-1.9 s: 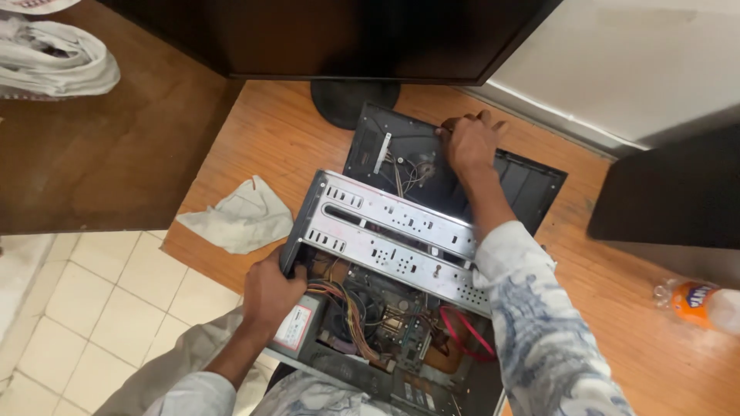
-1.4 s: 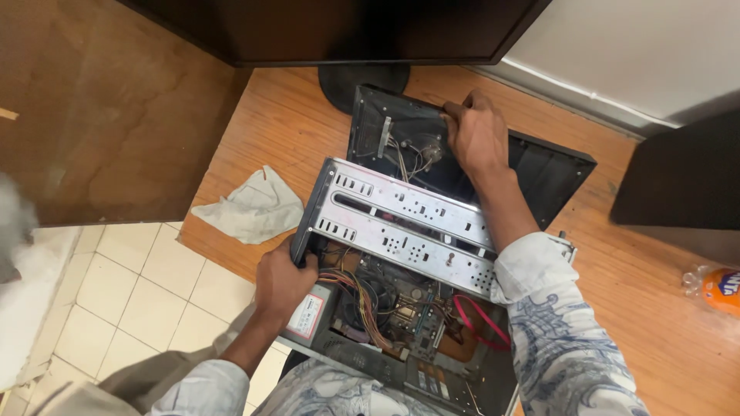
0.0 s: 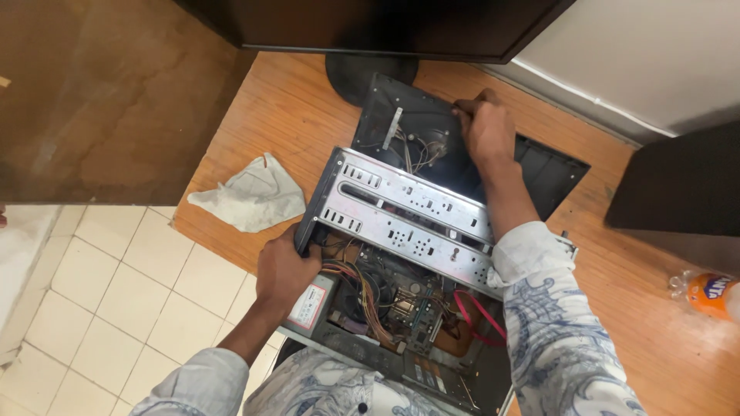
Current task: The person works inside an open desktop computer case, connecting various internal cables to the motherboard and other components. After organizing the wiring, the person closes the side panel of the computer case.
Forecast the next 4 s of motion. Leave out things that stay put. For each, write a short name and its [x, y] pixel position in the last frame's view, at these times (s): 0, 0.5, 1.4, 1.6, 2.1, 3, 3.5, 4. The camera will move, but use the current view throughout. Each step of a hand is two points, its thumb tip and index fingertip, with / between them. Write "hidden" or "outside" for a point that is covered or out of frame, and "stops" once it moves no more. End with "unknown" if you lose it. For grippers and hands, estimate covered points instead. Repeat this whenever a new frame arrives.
open desktop computer case: [414, 287] [414, 287] [401, 279] [403, 277] [416, 279] [411, 272] stops
left hand: [314, 245]/[308, 226] [314, 246]/[308, 227] [302, 239]/[303, 226] [305, 232]/[306, 221] [316, 226]/[317, 214] stops
right hand: [457, 110]/[456, 102] [473, 127]/[471, 107] [434, 328]/[435, 313] [389, 355]/[394, 342] [380, 332]/[394, 313] [367, 323]/[378, 315] [367, 323]/[381, 313] [386, 333]/[373, 314]

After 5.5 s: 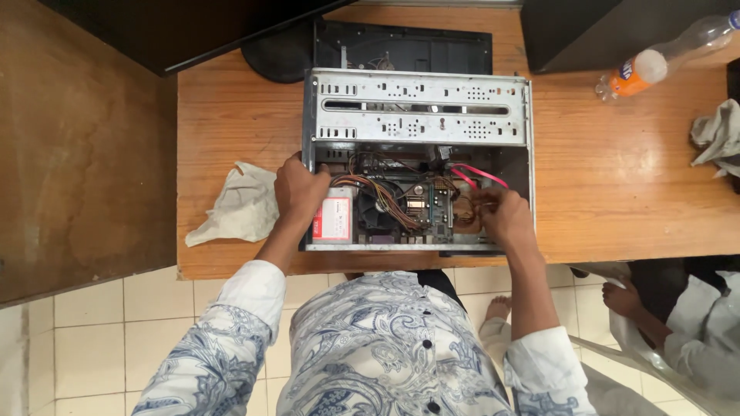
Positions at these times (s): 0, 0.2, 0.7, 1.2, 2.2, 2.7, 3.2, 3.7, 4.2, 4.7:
right hand: [482, 209]/[477, 195] [466, 203]/[469, 180] [443, 202]/[458, 184] [436, 200]/[436, 208] [451, 195]/[449, 184] [455, 186]/[456, 175] [461, 184]/[458, 178] [446, 183]/[458, 186] [437, 177]/[447, 176] [461, 202]/[472, 204]

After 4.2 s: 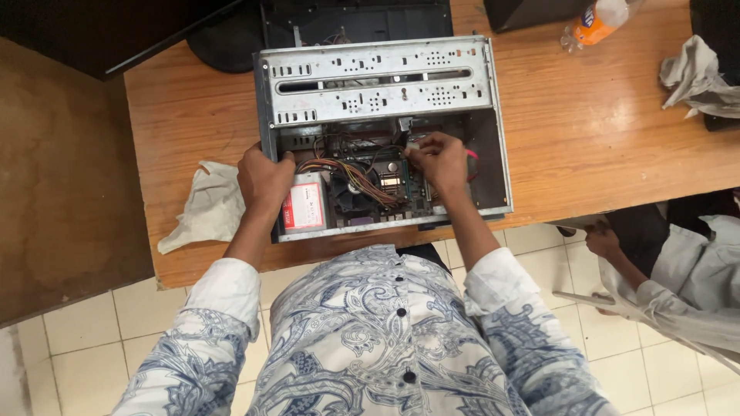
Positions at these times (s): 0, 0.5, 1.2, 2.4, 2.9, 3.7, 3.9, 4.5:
multicolored power wire bundle: [357, 178] [357, 178] [357, 178] [343, 175] [341, 178] [364, 192] stops
thin power cable with black connector: [410, 151] [427, 161] [412, 166] [423, 164] [424, 167] [415, 145] stops
left hand: [289, 153]/[278, 149] [287, 151]/[277, 149] [308, 152]/[290, 114] [384, 213]/[388, 205] [392, 207]/[392, 201] [393, 150]/[390, 134] [394, 138]/[386, 145] [394, 128]/[397, 140]
right hand: [408, 151]/[418, 149] [436, 174]/[447, 175] [408, 178]/[400, 171] [431, 171]/[440, 168] [453, 171]/[456, 169] [421, 147]/[421, 143] stops

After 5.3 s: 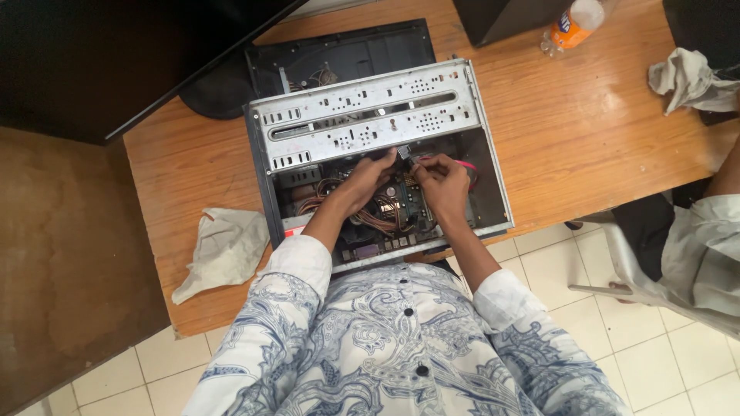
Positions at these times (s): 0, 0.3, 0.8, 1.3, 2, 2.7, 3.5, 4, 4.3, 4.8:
left hand: [395, 151]/[396, 156] [402, 154]/[392, 159] [400, 152]/[387, 167] [404, 153]/[380, 169] [401, 153]/[389, 169] [398, 156]/[384, 165] [400, 156]/[384, 169] [401, 155]/[390, 173] [400, 156]/[380, 167] [400, 157]/[385, 173]

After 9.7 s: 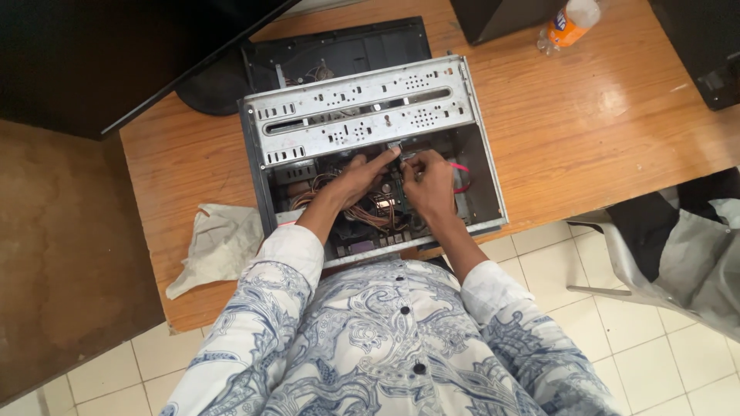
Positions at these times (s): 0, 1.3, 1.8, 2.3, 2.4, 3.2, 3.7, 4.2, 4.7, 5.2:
multicolored power wire bundle: [357, 213] [357, 213] [357, 213] [335, 187] [334, 183] [329, 188] [307, 184] [305, 187] [307, 183] [311, 182]
thin power cable with black connector: [404, 164] [406, 157] [388, 146] stops
left hand: [395, 152]/[379, 161] [400, 148]/[375, 163] [396, 169]/[380, 164] [367, 223]/[365, 212] [366, 209]/[366, 205] [381, 239]/[381, 228] [361, 195]/[365, 194] [321, 151]/[334, 160] [338, 199]/[351, 179] [380, 220]/[368, 210]
right hand: [405, 165]/[409, 166] [410, 165]/[417, 165] [417, 183]/[416, 179] [432, 213]/[421, 211] [431, 210]/[414, 203] [409, 213]/[376, 202] [399, 189]/[384, 180] [394, 186]/[386, 176] [399, 200]/[389, 196] [416, 198]/[404, 197]

